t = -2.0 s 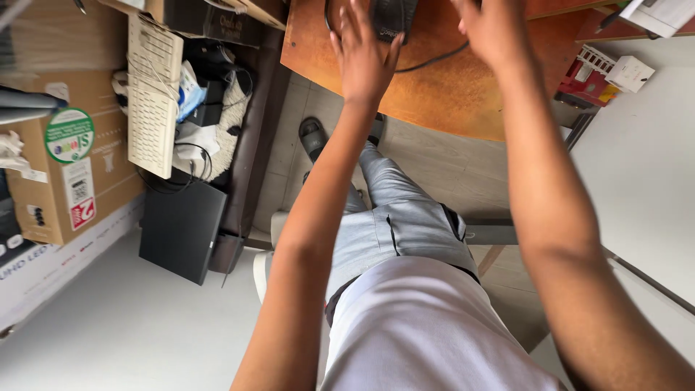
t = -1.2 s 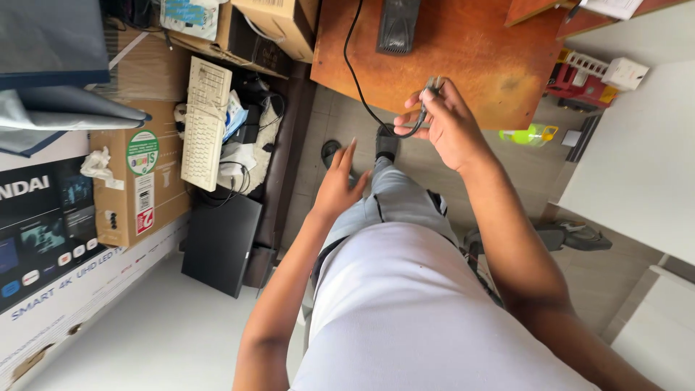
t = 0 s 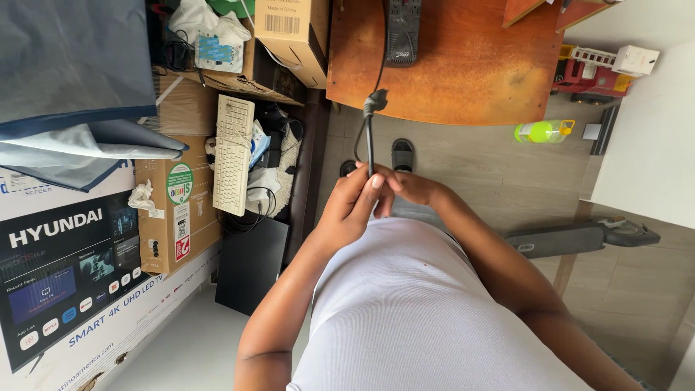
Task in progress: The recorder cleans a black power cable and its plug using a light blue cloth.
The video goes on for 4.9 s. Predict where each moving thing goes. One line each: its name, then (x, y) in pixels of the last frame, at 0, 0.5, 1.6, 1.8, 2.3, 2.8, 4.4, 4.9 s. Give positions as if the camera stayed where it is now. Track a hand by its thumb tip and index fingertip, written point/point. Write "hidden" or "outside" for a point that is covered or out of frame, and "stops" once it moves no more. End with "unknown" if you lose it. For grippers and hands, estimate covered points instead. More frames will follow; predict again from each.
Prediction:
black power cable: (369, 141) (373, 196) (453, 205) (456, 217) (512, 290) (469, 166) (431, 71) (360, 197)
left hand: (381, 177)/(395, 187) (323, 270)/(347, 283) (179, 197)/(220, 197) (176, 204)/(216, 204) (238, 140)/(262, 148) (330, 153)/(311, 115) (321, 177)/(345, 181) unknown
right hand: (385, 174)/(358, 165) (392, 151)/(389, 145) (666, 103)/(620, 98) (682, 118)/(638, 105) (693, 137)/(681, 135) (486, 180)/(512, 182) (436, 95)/(409, 114) (423, 179)/(420, 196)

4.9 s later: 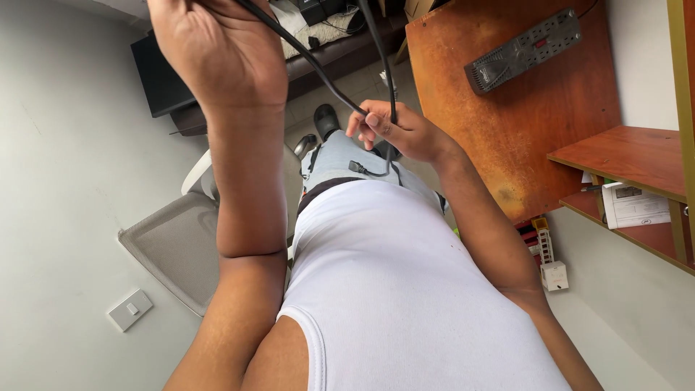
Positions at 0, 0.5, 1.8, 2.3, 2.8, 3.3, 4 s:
black power cable: (315, 67) (288, 69) (138, 25) (142, 23) (162, 139) (183, 229) (179, 257)
right hand: (371, 119)/(354, 136) (393, 92)/(389, 95) (234, 18)/(240, 29) (200, 68)/(209, 69) (239, 127)/(229, 128) (238, 163)/(236, 158) (239, 203)/(246, 199)

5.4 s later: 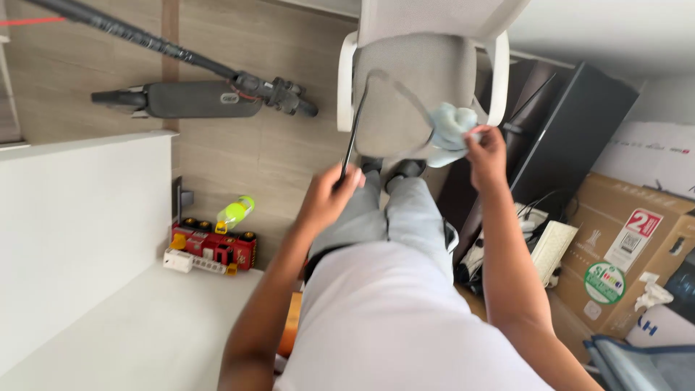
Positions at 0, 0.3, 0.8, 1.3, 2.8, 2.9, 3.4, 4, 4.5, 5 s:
black power cable: (356, 119) (339, 94) (385, 112) (376, 143) (490, 210) (487, 214) (461, 194) (457, 181) (477, 168) (475, 171)
light blue cloth: (451, 133) (453, 184) (444, 155) (426, 197) (564, 218) (567, 213) (466, 157) (520, 213) (507, 149) (495, 151)
left hand: (356, 174)/(358, 182) (355, 116)/(379, 121) (376, 75)/(410, 61) (368, 93)/(369, 90) (476, 214)/(466, 217) (473, 218)/(458, 217) (476, 210)/(480, 207) (422, 180)/(423, 183) (449, 162)/(456, 170) (482, 176)/(484, 171)
right hand: (460, 139)/(466, 136) (489, 169)/(496, 164) (429, 202)/(465, 154) (466, 196)/(471, 196) (631, 281)/(641, 248) (617, 277)/(624, 255) (479, 235)/(496, 216) (598, 244)/(572, 220) (502, 252)/(543, 213) (464, 240)/(520, 206)

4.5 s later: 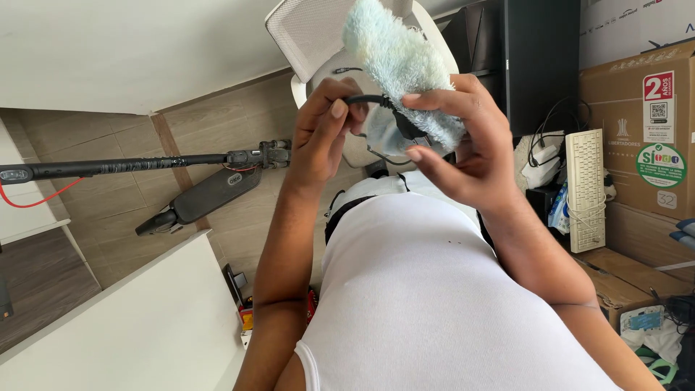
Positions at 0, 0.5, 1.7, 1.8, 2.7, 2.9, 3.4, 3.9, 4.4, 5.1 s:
black power cable: (367, 99) (361, 101) (369, 130) (372, 131) (402, 116) (409, 124) (364, 88) (413, 111) (449, 150) (390, 104)
light blue cloth: (404, 76) (404, 85) (402, 115) (407, 125) (476, 87) (443, 100) (452, 150) (465, 70) (417, 116) (423, 158)
left hand: (339, 105)/(356, 110) (374, 102)/(376, 99) (394, 123)/(393, 125) (400, 123)/(399, 125) (382, 114)/(399, 110) (389, 121)/(402, 117) (345, 92)/(355, 88) (399, 118)/(408, 108) (404, 150)/(389, 141) (381, 121)/(382, 100)
right hand: (407, 148)/(413, 99) (391, 160)/(399, 105) (405, 129)/(411, 97) (410, 127)/(414, 106) (484, 111)/(495, 71) (440, 133)/(448, 91) (485, 145)/(469, 127) (483, 98)/(474, 74) (425, 120)/(439, 118) (431, 140)/(424, 134)

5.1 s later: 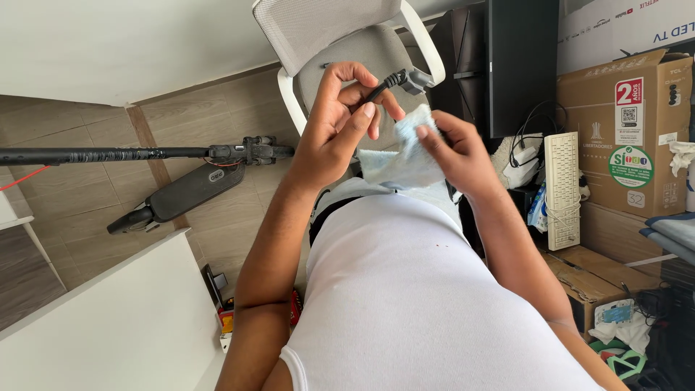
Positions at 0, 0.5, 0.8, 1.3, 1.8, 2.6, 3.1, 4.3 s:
black power cable: (380, 89) (390, 136) (390, 154) (401, 167) (425, 131) (414, 113) (410, 109) (365, 83)
light blue cloth: (410, 150) (427, 160) (423, 166) (410, 139) (437, 164) (437, 155) (428, 148) (422, 148)
left hand: (371, 106)/(373, 85) (368, 151)/(377, 128) (371, 170)/(373, 144) (380, 174)/(388, 154) (410, 149)/(434, 122) (394, 122)/(422, 106) (397, 120)/(412, 106) (369, 102)/(383, 94)
right hand: (419, 132)/(412, 127) (439, 174)/(436, 124) (420, 183)/(437, 129) (393, 160)/(424, 108) (460, 154)/(476, 123) (463, 112)/(448, 109) (438, 123)/(448, 101) (437, 121)/(453, 84)

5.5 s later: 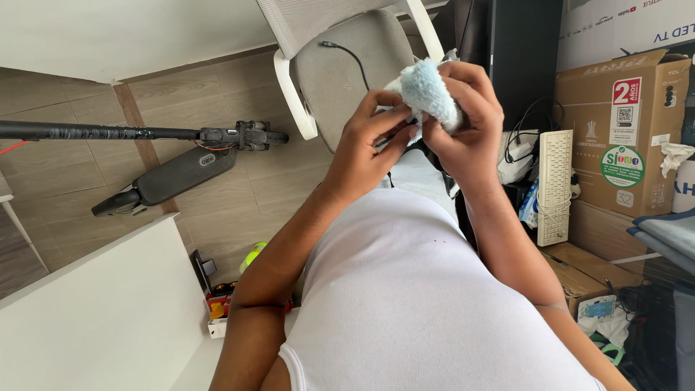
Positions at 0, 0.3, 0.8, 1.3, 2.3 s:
black power cable: (393, 133) (409, 161) (407, 79) (399, 111) (395, 106)
light blue cloth: (426, 92) (420, 109) (426, 144) (418, 160) (406, 131)
left hand: (414, 128)/(419, 107) (367, 76)/(377, 58) (413, 91)/(437, 90) (389, 69)/(415, 71) (409, 54)/(441, 54)
right hand: (429, 113)/(431, 81) (436, 136)/(444, 120) (418, 162)/(425, 150) (427, 178)/(426, 175) (397, 159)/(396, 135)

